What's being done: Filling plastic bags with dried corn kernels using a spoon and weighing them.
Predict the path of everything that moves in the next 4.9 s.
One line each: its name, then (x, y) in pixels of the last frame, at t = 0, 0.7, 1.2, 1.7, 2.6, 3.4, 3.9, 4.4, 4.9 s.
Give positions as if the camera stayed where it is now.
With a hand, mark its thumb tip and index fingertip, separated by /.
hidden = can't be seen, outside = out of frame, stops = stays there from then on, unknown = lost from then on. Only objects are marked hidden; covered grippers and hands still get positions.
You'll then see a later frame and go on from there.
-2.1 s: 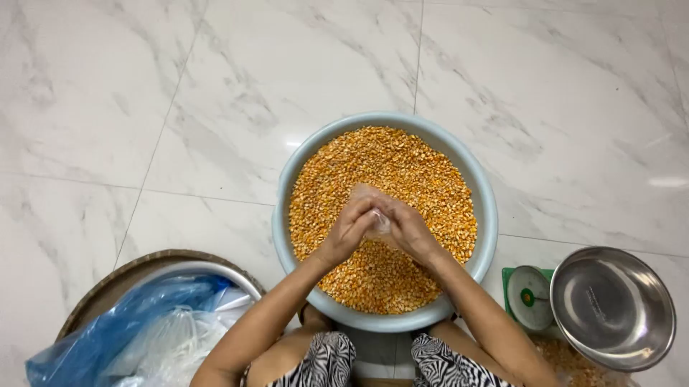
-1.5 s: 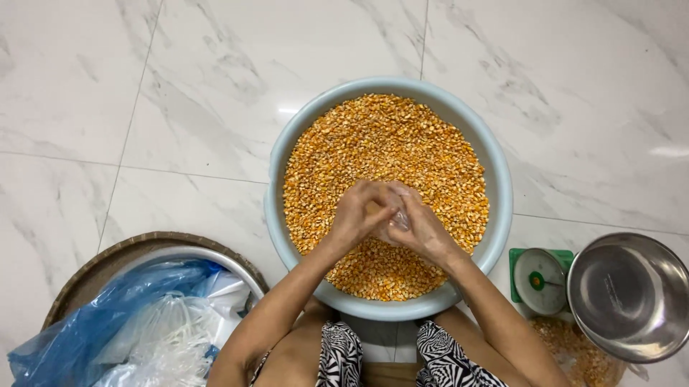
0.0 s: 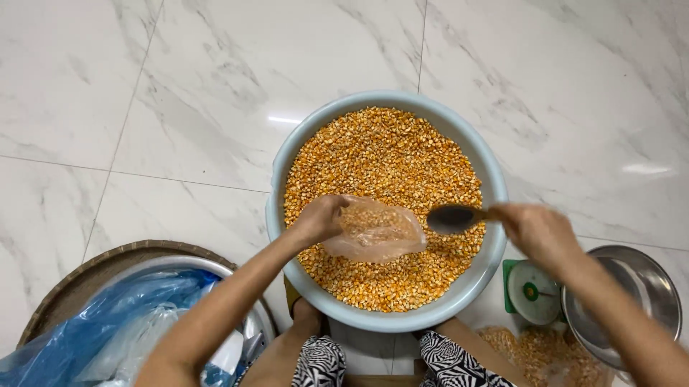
clear plastic bag: (375, 230) (387, 226) (386, 219) (379, 220) (385, 218) (384, 219) (382, 221) (373, 216) (378, 215)
metal spoon: (465, 217) (382, 145) (397, 160) (390, 204) (438, 128) (397, 158) (398, 187) (393, 209) (421, 152)
left hand: (336, 227)/(346, 205) (357, 223)/(359, 197) (355, 216)/(358, 192) (354, 226)/(355, 184) (348, 228)/(352, 184) (348, 229)/(358, 194) (344, 223)/(347, 181) stops
right hand: (496, 217)/(481, 213) (403, 149)/(394, 144) (424, 163)/(415, 159) (410, 203)/(400, 202) (464, 147)/(461, 139) (421, 162)/(413, 158) (432, 183)/(419, 180) (416, 208)/(407, 206) (459, 170)/(449, 161)

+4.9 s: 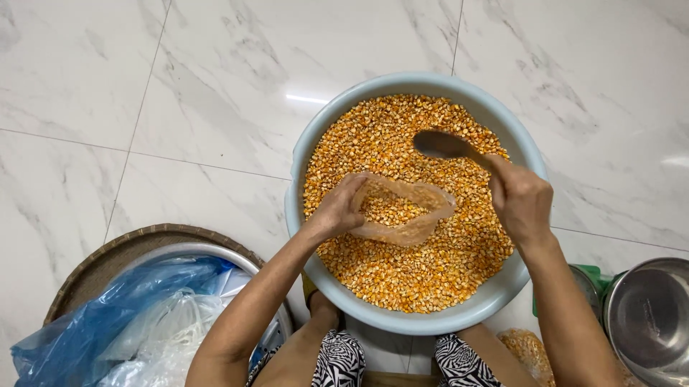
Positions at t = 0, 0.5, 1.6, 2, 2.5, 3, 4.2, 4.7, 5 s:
metal spoon: (452, 147) (426, 174) (410, 203) (441, 194) (450, 137) (408, 167) (401, 206) (433, 205) (464, 146)
right hand: (493, 168)/(483, 158) (448, 180)/(439, 174) (433, 203)/(421, 197) (470, 207)/(462, 199) (480, 159)/(472, 147) (428, 170)/(418, 164) (431, 210)/(416, 202) (475, 217)/(466, 208) (506, 170)/(501, 159)

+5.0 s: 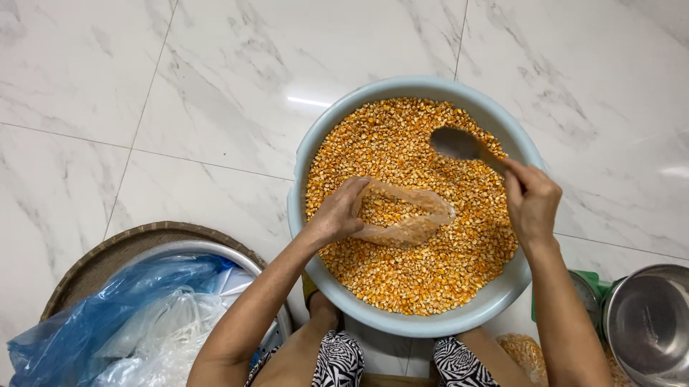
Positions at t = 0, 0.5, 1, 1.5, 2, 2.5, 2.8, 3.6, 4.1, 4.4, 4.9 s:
metal spoon: (467, 147) (429, 169) (435, 178) (403, 204) (461, 171) (475, 207) (475, 207) (484, 181) (468, 186) (412, 205) (440, 197)
right hand: (509, 171)/(503, 161) (461, 182)/(454, 177) (480, 187)/(469, 180) (432, 211)/(423, 204) (501, 197)/(493, 188) (448, 307)/(424, 288) (499, 372)/(480, 322) (506, 194)/(498, 183) (499, 201)/(491, 191) (445, 208)/(431, 197) (478, 211)/(463, 199)

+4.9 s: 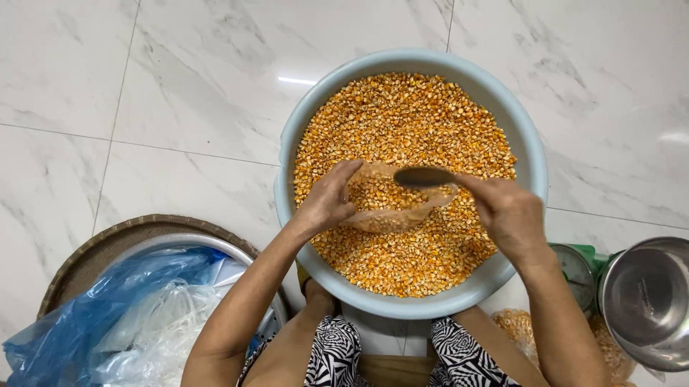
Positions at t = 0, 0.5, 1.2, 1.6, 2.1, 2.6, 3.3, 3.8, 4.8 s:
clear plastic bag: (392, 199) (393, 195) (407, 201) (622, 258) outside outside (687, 318) outside (687, 313)
metal spoon: (435, 177) (455, 177) (461, 184) (461, 184) (461, 184) (461, 184) (461, 184) (461, 184) (456, 209)
left hand: (351, 207)/(362, 159) (350, 208)/(361, 164) (341, 178)/(346, 177) (552, 187)/(593, 191) outside outside (686, 280)/outside (688, 277)/outside (672, 274)/(680, 261)
right hand: (474, 190)/(459, 179) (457, 190)/(465, 182) (478, 193)/(467, 198) outside outside outside outside (526, 257)/(566, 237) (489, 227)/(487, 219)

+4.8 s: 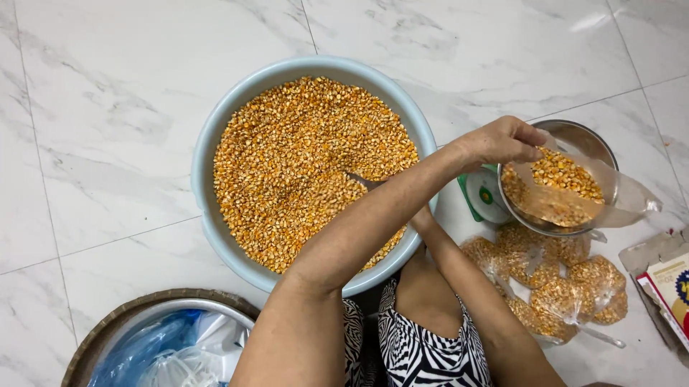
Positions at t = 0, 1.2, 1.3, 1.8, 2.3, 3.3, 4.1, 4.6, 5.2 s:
clear plastic bag: (566, 185) (558, 195) (554, 196) (559, 183) (564, 184) (569, 191) (555, 182) (553, 181) (548, 178)
metal spoon: (367, 183) (594, 199) (582, 189) (607, 204) (507, 218) (358, 197) (493, 233) (562, 171) (579, 178)
left hand: (538, 157)/(545, 142) (530, 153)/(534, 145) (533, 157)/(537, 145) (555, 164)/(553, 131) (551, 158)/(551, 132) (560, 167)/(553, 142) (531, 153)/(533, 132) stops
right hand: (392, 186)/(390, 179) (665, 221)/(644, 213) (644, 205)/(624, 197) (644, 218)/(630, 209) (574, 241)/(562, 234) (393, 213)/(400, 194) (551, 243)/(536, 241) (621, 185)/(605, 182) (619, 204)/(612, 196)

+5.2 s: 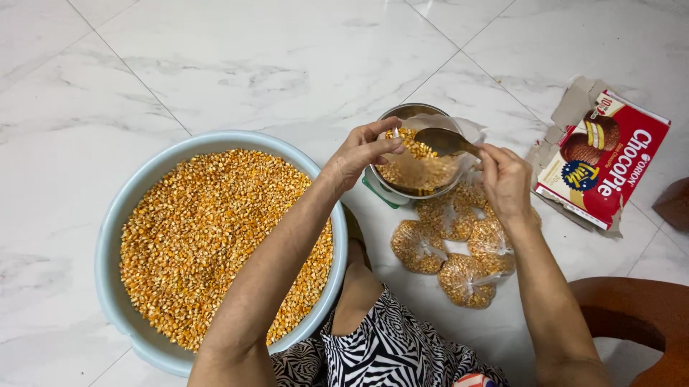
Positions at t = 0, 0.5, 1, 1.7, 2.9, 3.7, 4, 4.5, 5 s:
clear plastic bag: (422, 155) (436, 154) (441, 153) (435, 155) (427, 159) (426, 155) (429, 153) (428, 153) (423, 155)
metal spoon: (450, 143) (383, 202) (295, 222) (343, 226) (447, 145) (361, 202) (298, 209) (337, 232) (392, 213)
left hand: (399, 144)/(395, 122) (413, 131)/(410, 116) (420, 136)/(412, 117) (414, 136)/(408, 120) (406, 138)/(399, 121) (414, 136)/(409, 118) (416, 134)/(409, 117) (409, 136)/(407, 118) (401, 137)/(396, 120)
right hand: (483, 153)/(477, 148) (431, 200)/(424, 196) (341, 215)/(344, 219) (356, 214)/(351, 220) (485, 144)/(476, 142) (382, 207)/(374, 200) (339, 209)/(336, 206) (345, 218)/(342, 226) (443, 204)/(434, 204)

